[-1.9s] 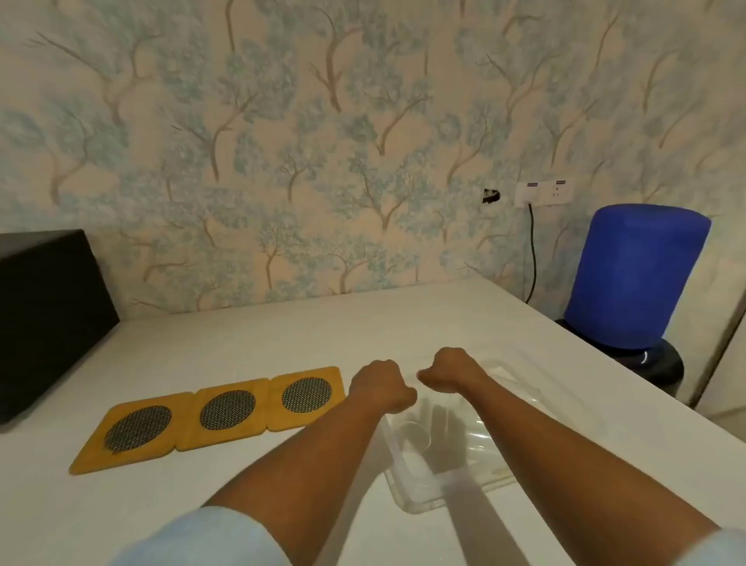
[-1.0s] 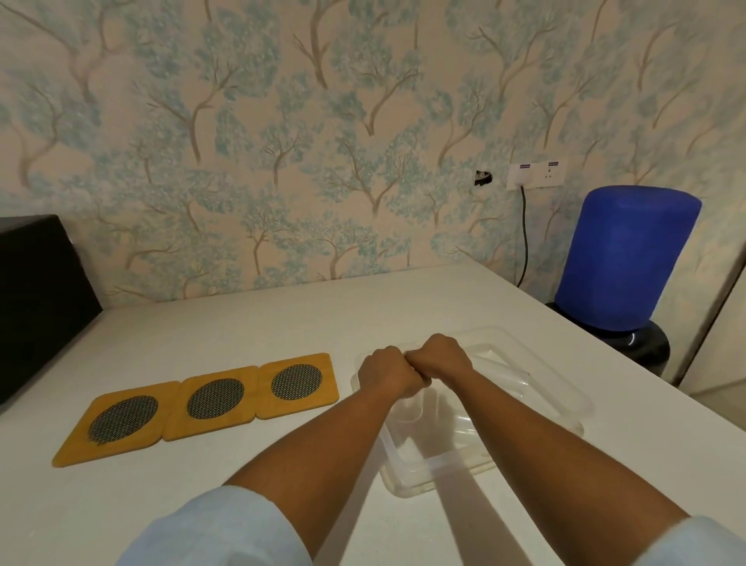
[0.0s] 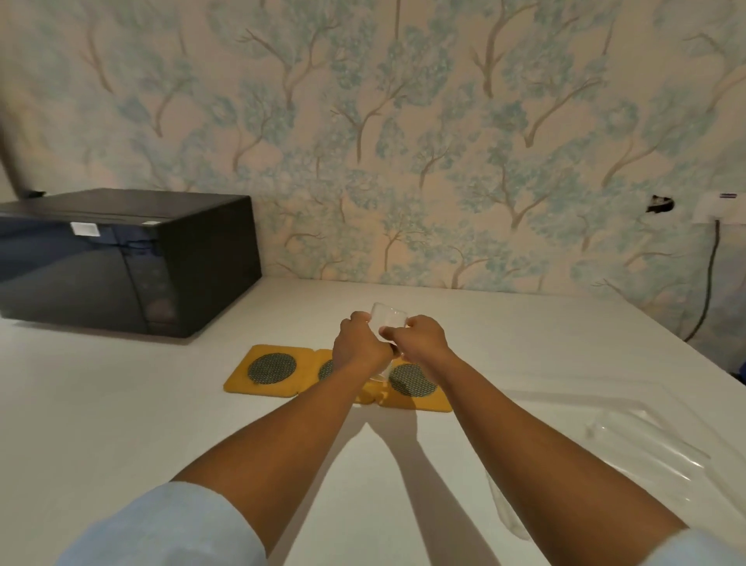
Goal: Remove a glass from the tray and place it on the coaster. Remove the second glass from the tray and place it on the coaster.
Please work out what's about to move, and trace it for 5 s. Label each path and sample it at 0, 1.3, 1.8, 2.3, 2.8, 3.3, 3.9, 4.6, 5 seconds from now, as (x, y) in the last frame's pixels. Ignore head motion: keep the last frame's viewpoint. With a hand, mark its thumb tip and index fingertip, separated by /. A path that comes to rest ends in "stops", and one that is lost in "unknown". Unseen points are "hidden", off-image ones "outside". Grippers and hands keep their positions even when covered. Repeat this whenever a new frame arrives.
clear drinking glass: (384, 334) (270, 342) stops
clear drinking glass: (650, 487) (650, 487) (650, 487) (650, 487) (650, 487) (650, 487) (659, 501) (528, 355) (438, 338)
left hand: (399, 348)/(368, 315) (278, 347)/(251, 328) (284, 340)/(245, 315) (327, 314)/(306, 282) (435, 334)/(424, 303) (561, 414)/(556, 396) (593, 436)/(568, 454) (518, 330)/(508, 344) (446, 316)/(420, 312)
right hand: (382, 330)/(391, 336) (275, 337)/(288, 322) (279, 340)/(291, 330) (338, 310)/(348, 308) (449, 324)/(462, 321) (570, 416)/(607, 417) (592, 487)/(597, 457) (491, 354)/(505, 337) (420, 332)/(433, 314)

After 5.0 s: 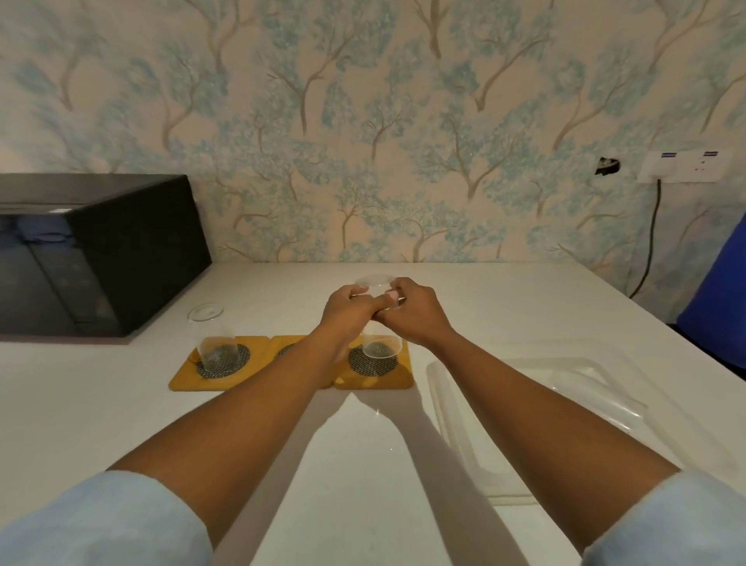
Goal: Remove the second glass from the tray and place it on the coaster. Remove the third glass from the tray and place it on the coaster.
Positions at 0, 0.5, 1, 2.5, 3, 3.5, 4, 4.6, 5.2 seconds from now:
clear drinking glass: (380, 319) (317, 318) (297, 328) stops
clear drinking glass: (599, 400) (599, 400) (599, 400) (599, 400) (583, 395) (568, 390) (533, 344) (437, 310) (380, 327)
left hand: (396, 293)/(371, 290) (337, 310)/(312, 290) (313, 321)/(290, 303) (439, 302)/(440, 289) (529, 336)/(529, 328) (569, 380)/(566, 398) (547, 329)/(517, 336) (447, 290)/(427, 293) (393, 314)/(368, 298)
right hand: (369, 312)/(384, 291) (314, 331)/(329, 300) (302, 339)/(310, 314) (453, 312)/(470, 297) (546, 359)/(558, 338) (587, 418)/(590, 385) (542, 368)/(562, 339) (427, 314)/(453, 292) (368, 334)/(389, 312)

